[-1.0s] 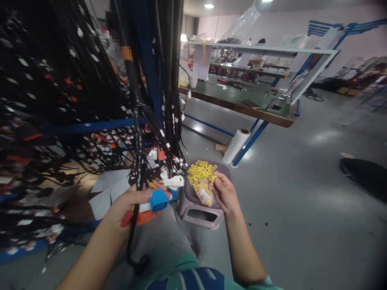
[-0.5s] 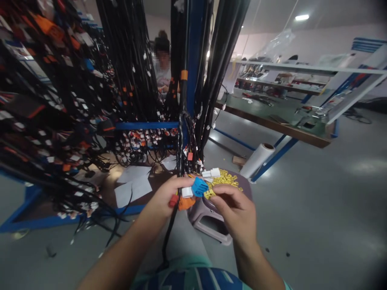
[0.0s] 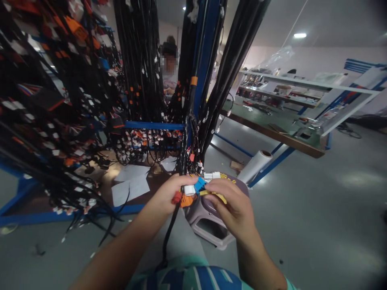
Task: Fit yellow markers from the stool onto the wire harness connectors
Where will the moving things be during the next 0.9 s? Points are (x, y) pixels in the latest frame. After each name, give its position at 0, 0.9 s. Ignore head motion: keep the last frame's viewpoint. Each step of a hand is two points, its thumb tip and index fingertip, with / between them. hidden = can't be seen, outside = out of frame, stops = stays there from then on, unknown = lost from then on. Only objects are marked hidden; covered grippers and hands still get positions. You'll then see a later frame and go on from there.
left hand: (196, 200)/(197, 182) (201, 186)/(200, 185)

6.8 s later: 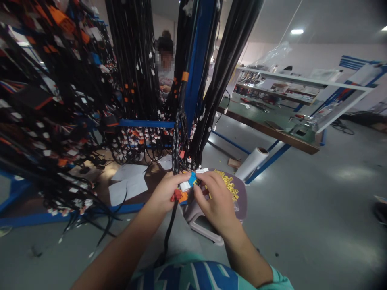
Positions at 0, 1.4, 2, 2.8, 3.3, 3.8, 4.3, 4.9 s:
right hand: (197, 185)/(193, 176) (201, 184)/(196, 183) (196, 186)/(199, 188) (197, 186)/(198, 186) (200, 189)/(195, 188) (198, 188)/(197, 189) (198, 188)/(201, 193) (194, 188)/(201, 185)

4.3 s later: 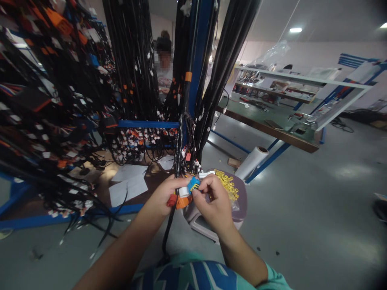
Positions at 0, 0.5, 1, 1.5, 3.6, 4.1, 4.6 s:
black wire harness with colored connectors: (181, 150) (177, 150) (176, 150) (180, 152) hidden (183, 147) (196, 151)
left hand: (196, 182)/(195, 184) (193, 181)/(195, 179) (192, 178)/(193, 177) (187, 176)/(190, 178) unknown
right hand: (197, 188)/(200, 194) (194, 188)/(200, 186) (196, 184)/(196, 181) (198, 184)/(196, 176) (239, 193)/(241, 194) (241, 186)/(241, 187) (235, 190)/(236, 185)

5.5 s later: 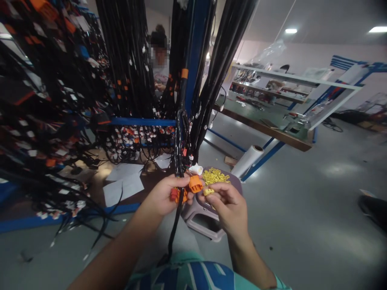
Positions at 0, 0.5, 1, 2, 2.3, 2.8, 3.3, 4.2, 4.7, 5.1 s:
small yellow plastic marker: (208, 192) (201, 191) (200, 188) (199, 185) (200, 186) (199, 186) (199, 183) (199, 185) (199, 185) (196, 187)
right hand: (206, 195)/(209, 190) (199, 194)/(201, 191) (198, 190)/(203, 186) (202, 184)/(205, 182) (201, 185)/(203, 181) (202, 184)/(203, 181) (201, 183)/(200, 177) (197, 185)/(200, 181) stops

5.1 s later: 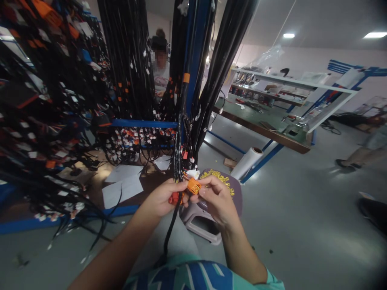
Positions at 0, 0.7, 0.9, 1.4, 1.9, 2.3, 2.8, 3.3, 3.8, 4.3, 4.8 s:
black wire harness with colored connectors: (180, 150) (178, 150) (178, 150) (178, 151) (178, 153) (185, 151) (193, 144) (193, 143) (195, 143) (193, 145) (195, 147)
small yellow plastic marker: hidden hidden hidden hidden hidden hidden hidden hidden hidden (234, 196) (215, 189)
left hand: (192, 185)/(194, 182) (191, 184)/(192, 183) (191, 184)/(192, 183) (182, 173)/(192, 179) unknown
right hand: (199, 189)/(199, 186) (196, 185)/(197, 185) (196, 186)/(198, 185) (197, 188)/(197, 175) (175, 200)/(176, 189) (180, 197)/(185, 186) (234, 177)/(232, 174) (234, 188)/(235, 190) (243, 191)/(242, 193) (235, 196)/(236, 196) (216, 191)/(216, 186)

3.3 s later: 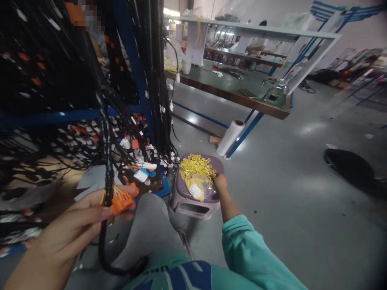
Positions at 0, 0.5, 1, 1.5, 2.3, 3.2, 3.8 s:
black wire harness with colored connectors: (108, 145) (111, 145) (111, 148) (100, 155) (80, 164) stops
small yellow plastic marker: hidden hidden (207, 189) (165, 202) (110, 231) (125, 218) (119, 224)
left hand: (118, 206)/(128, 193) (122, 207)/(133, 194) (123, 204)/(134, 196) (114, 211)/(126, 210) (96, 215)/(109, 223) (94, 236)/(111, 227) (87, 236)/(123, 222)
right hand: (212, 174)/(214, 174) (221, 176)/(221, 177) (207, 190)/(210, 187) (165, 207)/(169, 196) (105, 244)/(117, 227) (116, 229)/(132, 220) (112, 229)/(122, 214)

